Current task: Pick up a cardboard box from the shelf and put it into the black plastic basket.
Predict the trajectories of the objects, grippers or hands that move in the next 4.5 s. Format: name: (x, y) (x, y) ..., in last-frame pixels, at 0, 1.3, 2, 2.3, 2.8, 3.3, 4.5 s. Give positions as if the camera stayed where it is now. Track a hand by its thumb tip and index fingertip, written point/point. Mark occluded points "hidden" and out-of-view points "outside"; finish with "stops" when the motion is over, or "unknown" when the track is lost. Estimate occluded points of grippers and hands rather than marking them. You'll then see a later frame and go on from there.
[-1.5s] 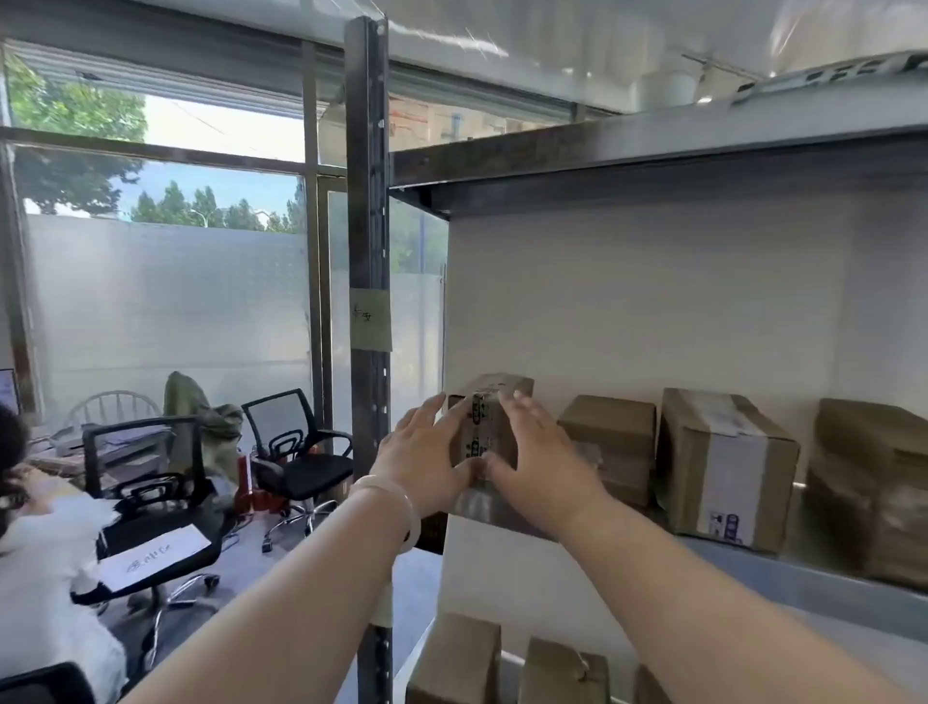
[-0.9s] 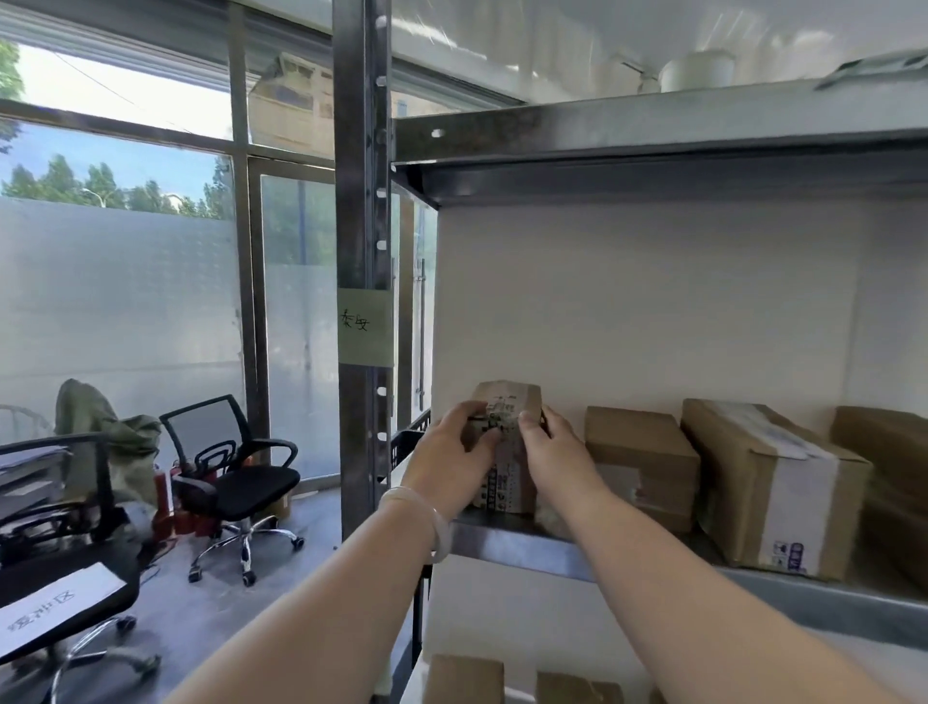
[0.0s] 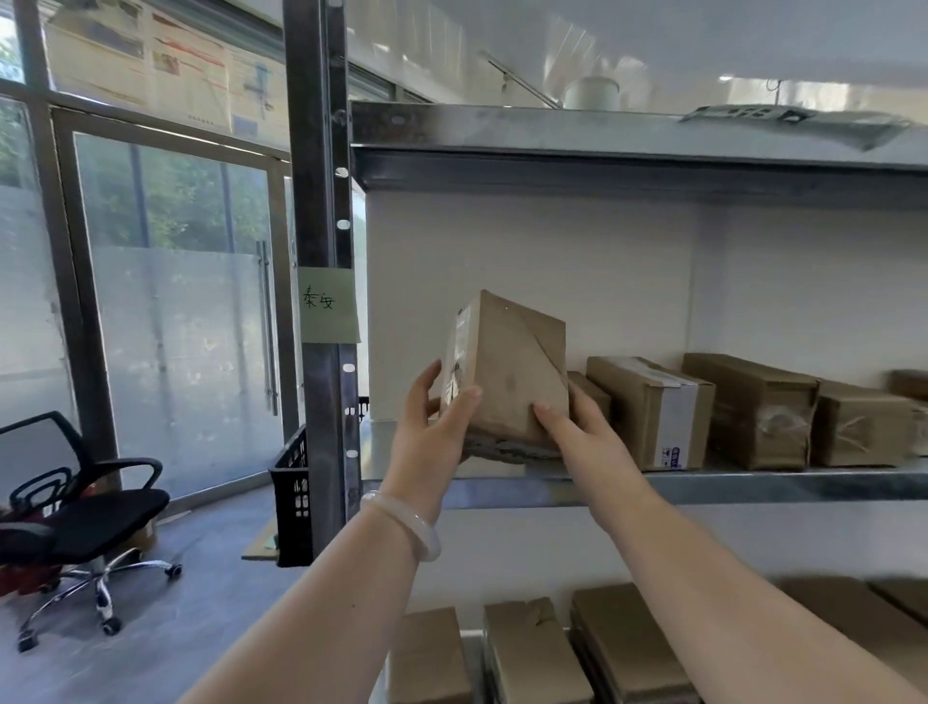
small cardboard box with green note: (508, 377) (651, 374) outside hidden hidden hidden hidden
left hand: (475, 386)/(449, 358) (664, 424)/(608, 355) outside unknown
right hand: (531, 399)/(551, 369) (696, 402)/(722, 356) unknown

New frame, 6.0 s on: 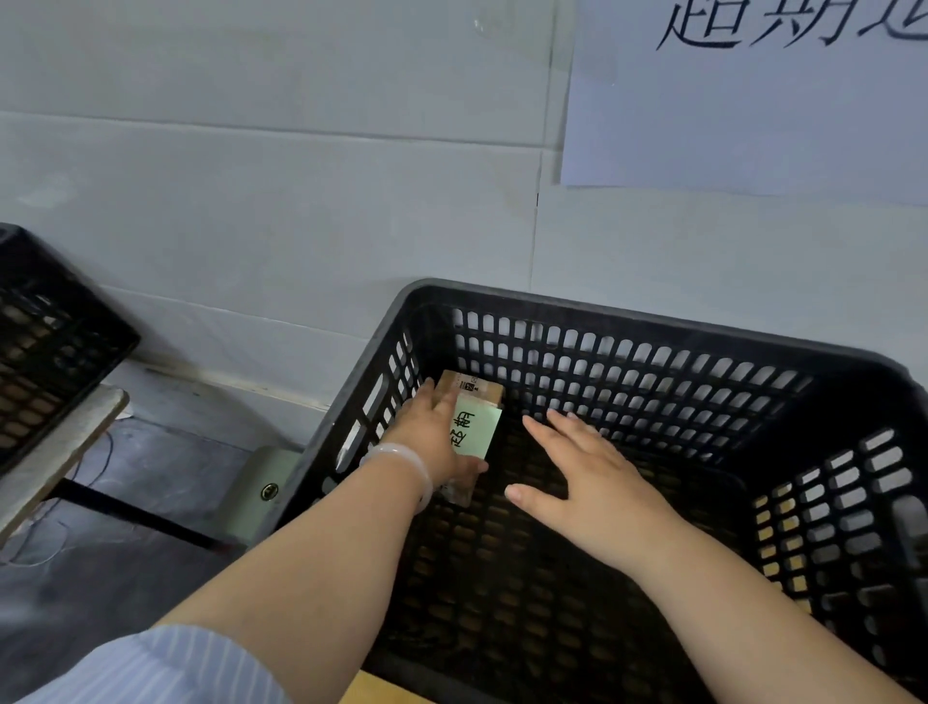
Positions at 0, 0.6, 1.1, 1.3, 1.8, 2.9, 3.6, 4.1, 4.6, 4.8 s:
left hand: (480, 461)/(452, 373) (130, 588)/(14, 434) unknown
right hand: (509, 484)/(527, 407) (142, 661)/(158, 431) unknown

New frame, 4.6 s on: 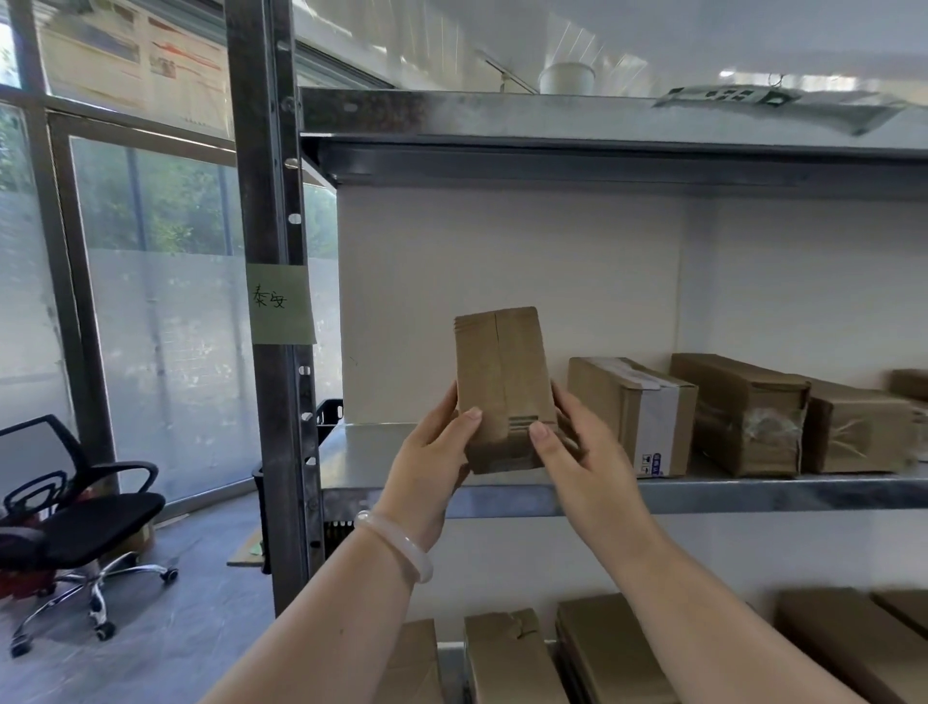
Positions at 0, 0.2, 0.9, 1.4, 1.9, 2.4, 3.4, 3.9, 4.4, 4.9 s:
cardboard box with white shipping label: (505, 388) (499, 384) (493, 414) (472, 421) (461, 424) (461, 424) (461, 424) (461, 424) (461, 424) hidden
white-taped cardboard box with blue note: (635, 415) (635, 415) (635, 415) (635, 415) (635, 415) (637, 414) (644, 372) (636, 359) (725, 358) outside
left hand: (478, 413)/(478, 380) (491, 406)/(447, 365) (462, 403)/(453, 379) (455, 419)/(452, 383) (612, 404)/(598, 358) (639, 385)/(618, 362) (639, 393)/(605, 366) (673, 393)/(571, 348) (734, 406)/(669, 350) outside
right hand: (530, 425)/(538, 383) (511, 440)/(525, 378) (520, 425)/(529, 389) (494, 421)/(512, 371) (656, 359)/(677, 324) (672, 374)/(670, 365) (681, 394)/(671, 378) (692, 395)/(695, 355) (780, 415)/(808, 361) outside

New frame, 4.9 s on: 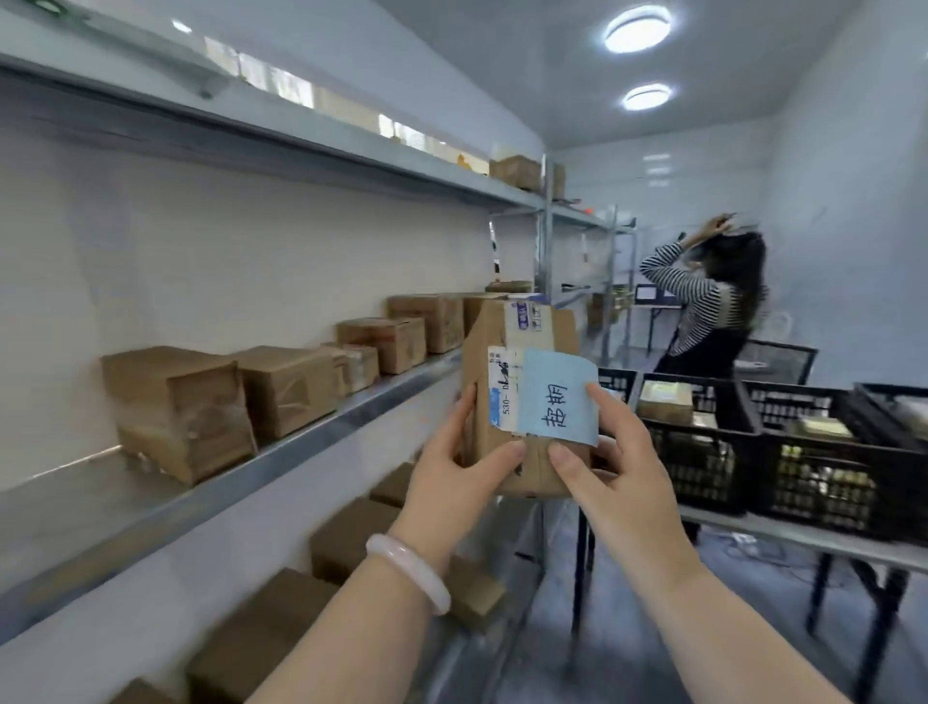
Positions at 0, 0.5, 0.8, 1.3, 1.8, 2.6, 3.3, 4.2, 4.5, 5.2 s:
white-taped cardboard box with blue note: (525, 398) outside outside outside outside outside outside hidden hidden hidden
narrow cardboard box with clear tape: (177, 411) (177, 411) (177, 411) (177, 411) (177, 411) (177, 411) (177, 411) (177, 411) (177, 411) (197, 408)
left hand: (526, 444)/(479, 383) outside outside outside outside outside outside (526, 426)/(511, 370) (398, 391)/(378, 335) (235, 362)/(176, 362)
right hand: (553, 451)/(584, 388) outside outside outside outside outside outside (536, 435)/(543, 373) (412, 404)/(414, 338) (298, 386)/(278, 339)

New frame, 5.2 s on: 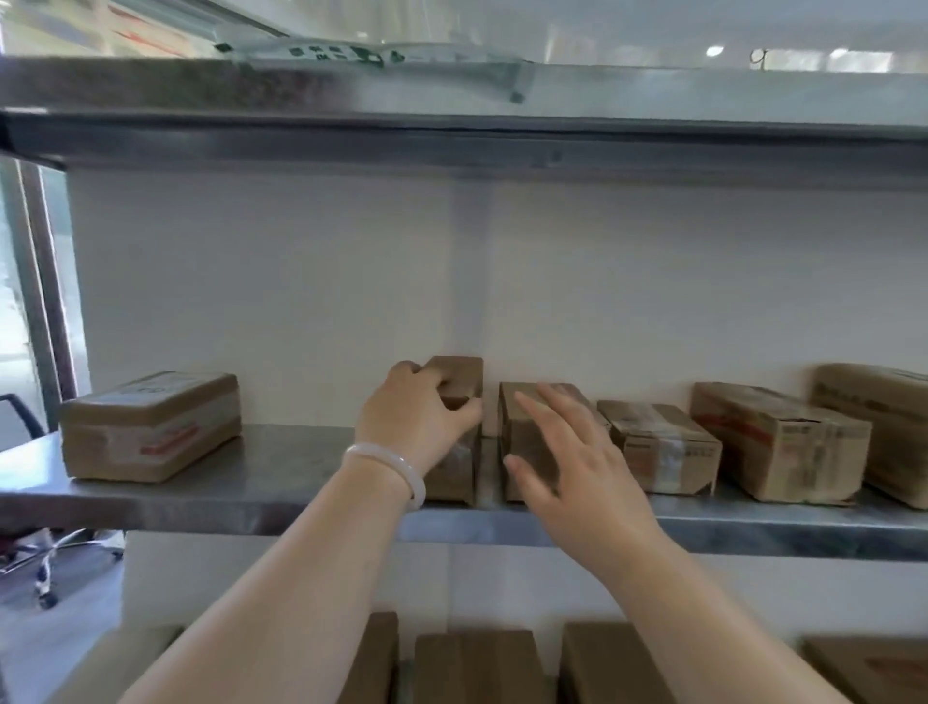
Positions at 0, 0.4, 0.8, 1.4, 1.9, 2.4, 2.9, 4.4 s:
narrow cardboard box with clear tape: (451, 428) (413, 381) (406, 361) (387, 391) (348, 419) (337, 420) stops
cardboard box with barcode label and blue note: (539, 433) (539, 433) (539, 433) (539, 433) (539, 433) (539, 433) (539, 433) (542, 381)
left hand: (478, 397)/(446, 378) (381, 372)/(369, 347) (344, 383)/(341, 353) (379, 397)/(352, 381) (325, 369)/(329, 350) (320, 373)/(316, 349) (537, 396)/(520, 375) (542, 414)/(502, 379)
right hand: (507, 455)/(516, 387) (466, 429)/(487, 357) (437, 374)/(437, 342) (410, 392)/(414, 358) (355, 402)/(353, 369) (385, 400)/(387, 346) (570, 385)/(576, 349) (580, 419)/(606, 361)

